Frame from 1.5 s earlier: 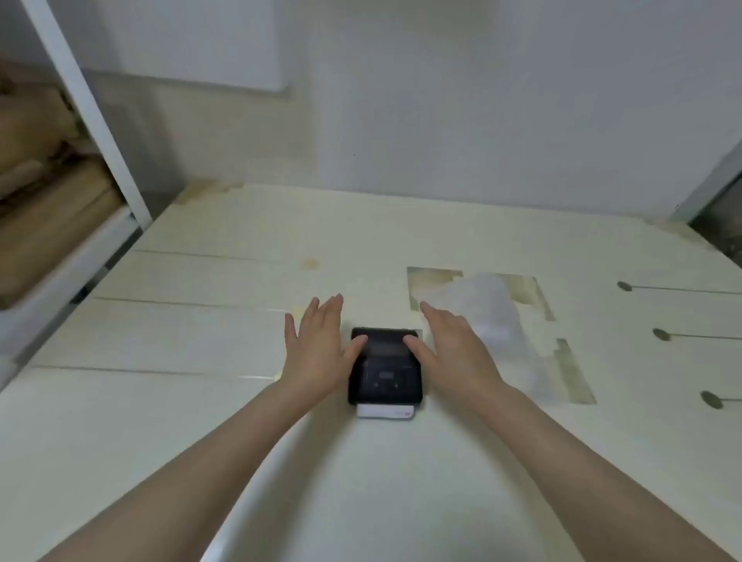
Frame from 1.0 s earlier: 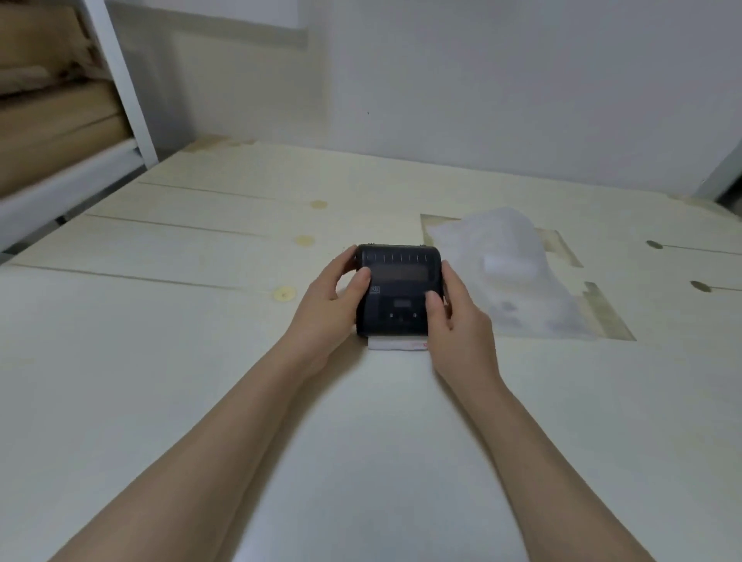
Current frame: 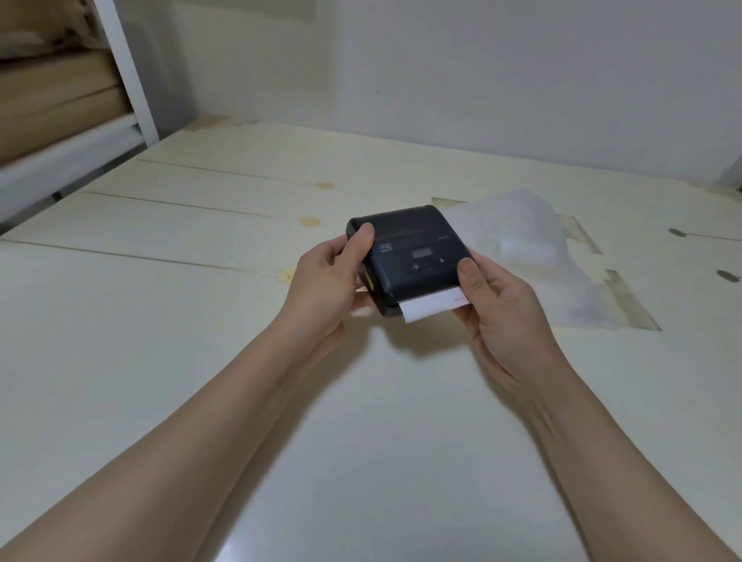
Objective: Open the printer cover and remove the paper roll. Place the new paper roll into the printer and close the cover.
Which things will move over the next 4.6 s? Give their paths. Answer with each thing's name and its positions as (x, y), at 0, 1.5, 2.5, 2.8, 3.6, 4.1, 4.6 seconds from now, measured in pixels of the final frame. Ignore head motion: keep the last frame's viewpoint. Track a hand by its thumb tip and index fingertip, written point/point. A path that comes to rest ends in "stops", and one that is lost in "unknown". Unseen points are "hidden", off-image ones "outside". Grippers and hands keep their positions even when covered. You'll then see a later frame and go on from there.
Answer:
black portable printer: (412, 257) (409, 282) (404, 262) (404, 260) (414, 262) (400, 262) (400, 262)
white paper slip: (434, 305) (409, 301) (409, 301) (406, 300) (505, 321) outside outside
left hand: (367, 227)/(384, 242) (388, 228)/(353, 226) (360, 211)/(362, 219) (360, 215)/(363, 217) (404, 251)/(372, 215) (551, 342)/(547, 296) (523, 331)/(507, 314)
right hand: (461, 262)/(441, 240) (486, 241)/(469, 236) (439, 260)/(446, 223) (414, 292)/(437, 227) (504, 310)/(487, 299) (666, 375)/(680, 361) (614, 349)/(589, 333)

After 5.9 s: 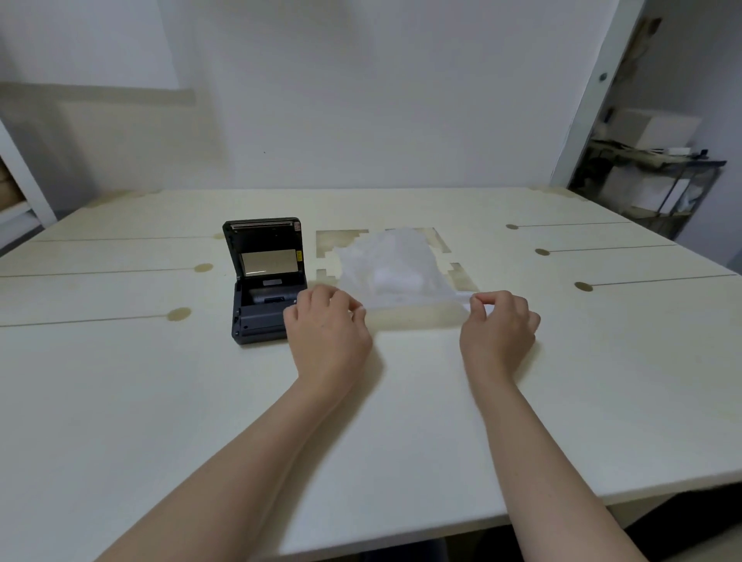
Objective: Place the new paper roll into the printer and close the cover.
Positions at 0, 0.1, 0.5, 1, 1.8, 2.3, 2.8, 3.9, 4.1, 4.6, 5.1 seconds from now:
translucent white wrapping bag: (397, 272) (401, 274) (408, 287) (413, 280) (417, 277) (404, 265) stops
white paper roll: (399, 279) (405, 281) (414, 290) (414, 290) (414, 290) (407, 298) (407, 301) (393, 280) (392, 283) (402, 281) (379, 266)
small white sticker: hidden hidden hidden hidden hidden hidden hidden hidden (395, 284) (401, 277) (432, 253)
left hand: (353, 309)/(351, 312) (346, 307)/(344, 309) (369, 261)/(343, 255) (413, 258)/(378, 244) (406, 254)/(408, 248) (377, 279)/(389, 290) (375, 272)/(385, 289) (383, 271)/(383, 262) (379, 273)/(377, 264) (388, 272)/(385, 263) (362, 254)/(357, 252)
right hand: (482, 302)/(478, 300) (491, 305)/(489, 303) (487, 270)/(474, 270) (420, 267)/(441, 261) (442, 276)/(435, 257) (398, 302)/(400, 293) (399, 321)/(399, 291) (396, 286)/(402, 271) (398, 282)/(399, 282) (401, 276)/(401, 269) (446, 250)/(441, 252)

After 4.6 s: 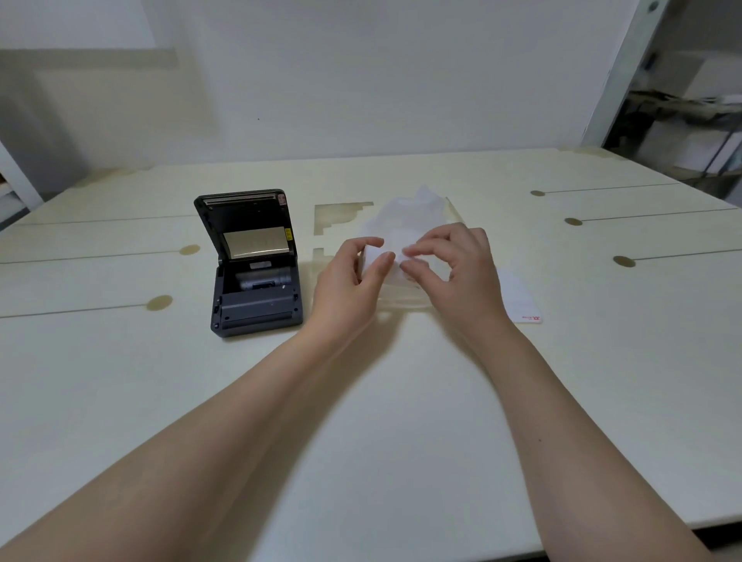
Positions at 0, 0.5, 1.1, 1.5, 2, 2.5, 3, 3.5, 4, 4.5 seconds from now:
white paper roll: (394, 267) (368, 250) (367, 274) (298, 264) (181, 264) (192, 272) (192, 278) (185, 275) (175, 278) (157, 292)
small white sticker: (403, 257) (440, 226) (448, 286) (439, 288) (427, 290) stops
left hand: (388, 251)/(385, 241) (356, 230)/(352, 229) (360, 258)/(357, 251) (315, 248)/(315, 238) (238, 263)/(233, 250) (244, 271)/(238, 253) (259, 332)/(248, 261) (265, 320)/(251, 257) (264, 318)/(255, 273) (245, 316)/(254, 290)
right hand: (404, 256)/(404, 248) (458, 223)/(452, 225) (431, 285)/(453, 275) (342, 282)/(341, 244) (267, 271)/(246, 249) (273, 272)/(269, 255) (280, 265)/(278, 277) (286, 268)/(281, 272) (287, 278)/(282, 289) (287, 295)/(280, 301)

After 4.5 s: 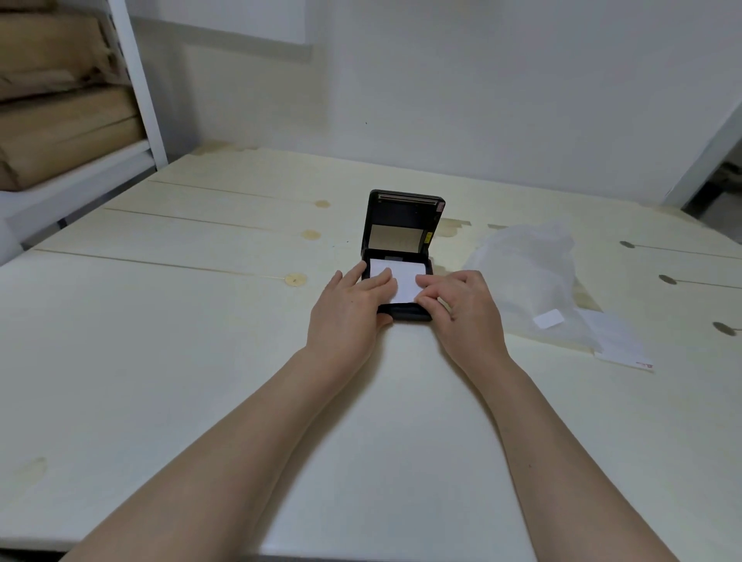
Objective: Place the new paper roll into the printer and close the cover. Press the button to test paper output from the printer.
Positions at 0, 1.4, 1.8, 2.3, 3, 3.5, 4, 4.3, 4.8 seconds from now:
black portable printer: (399, 256) (399, 256) (398, 263) (396, 277) (397, 276) (396, 276) (410, 278) (402, 260) (413, 291)
white paper roll: (399, 279) (396, 289) (392, 306) (392, 306) (392, 306) hidden hidden hidden hidden
left hand: (386, 309)/(393, 287) (384, 303)/(385, 282) (390, 314)/(352, 224) (390, 312)/(380, 247) (360, 295)/(382, 268) (383, 275)/(366, 279) (381, 275)/(376, 247) (361, 240)/(375, 252) (389, 243)/(375, 236)
right hand: (425, 297)/(418, 302) (442, 222)/(462, 195) (440, 224)/(424, 215) (431, 297)/(414, 286) (437, 290)/(420, 273) (424, 255)/(428, 246) (451, 242)/(439, 250) (441, 251)/(427, 250) (481, 230)/(427, 251)

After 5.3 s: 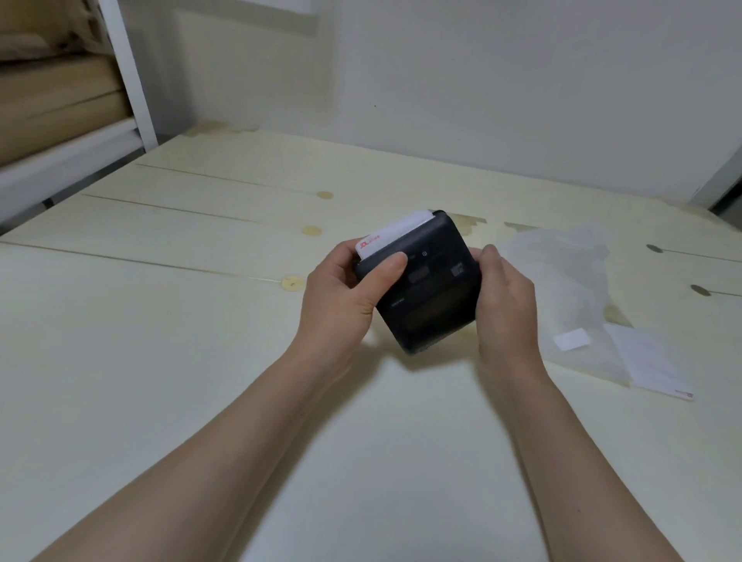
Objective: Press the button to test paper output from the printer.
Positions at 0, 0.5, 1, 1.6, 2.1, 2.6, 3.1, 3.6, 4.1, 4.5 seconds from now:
black portable printer: (421, 283) (423, 295) (400, 283) (409, 290) (419, 273) (402, 274) (399, 268) stops
left hand: (397, 257)/(391, 243) (389, 238)/(399, 258) (346, 226)/(363, 264) (366, 250)/(368, 247) (386, 285)/(400, 282) (390, 297)/(385, 265) (387, 291)/(362, 240) (388, 291)/(367, 237) stops
right hand: (490, 246)/(446, 261) (507, 245)/(457, 282) (466, 235)/(428, 256) (453, 255)/(424, 264) (476, 243)/(436, 253) (455, 251)/(419, 254) (459, 249)/(425, 250) stops

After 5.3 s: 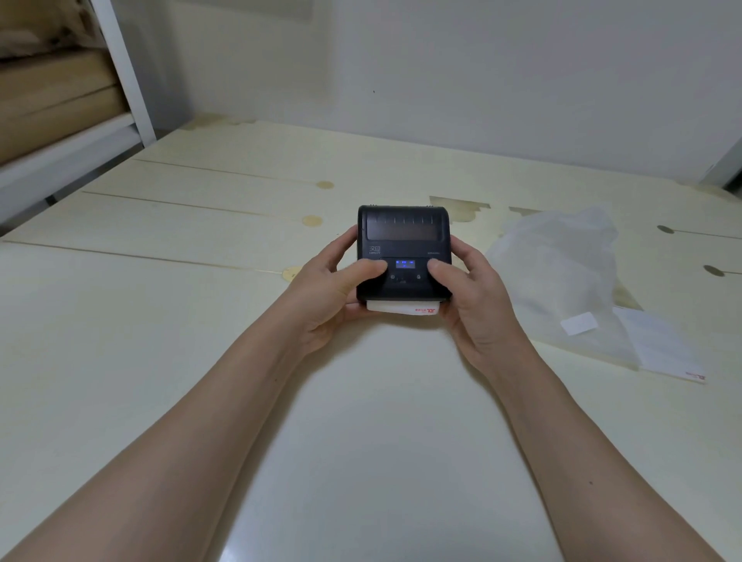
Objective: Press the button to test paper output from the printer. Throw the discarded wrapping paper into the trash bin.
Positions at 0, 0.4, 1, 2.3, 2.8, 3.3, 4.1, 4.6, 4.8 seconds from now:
black portable printer: (403, 254) (404, 252) (404, 251) (384, 239) (377, 247) (373, 251) (344, 244) stops
white paper slip: (661, 345) (661, 345) (661, 345) (661, 345) (661, 345) (661, 345) (661, 345) (663, 339) (705, 317)
left hand: (384, 268)/(377, 222) (379, 252)/(376, 222) (379, 252)/(380, 220) (358, 232)/(346, 216) (359, 236)/(343, 218) (348, 242)/(339, 225) (436, 260)/(423, 214) (531, 298)/(516, 248) (511, 293)/(477, 242)
right hand: (426, 267)/(432, 238) (421, 277)/(435, 238) (422, 277)/(436, 235) (448, 234)/(431, 231) (462, 238)/(453, 236) (455, 249)/(434, 260) (587, 272)/(577, 258) (666, 347)/(708, 350) (720, 329)/(693, 338)

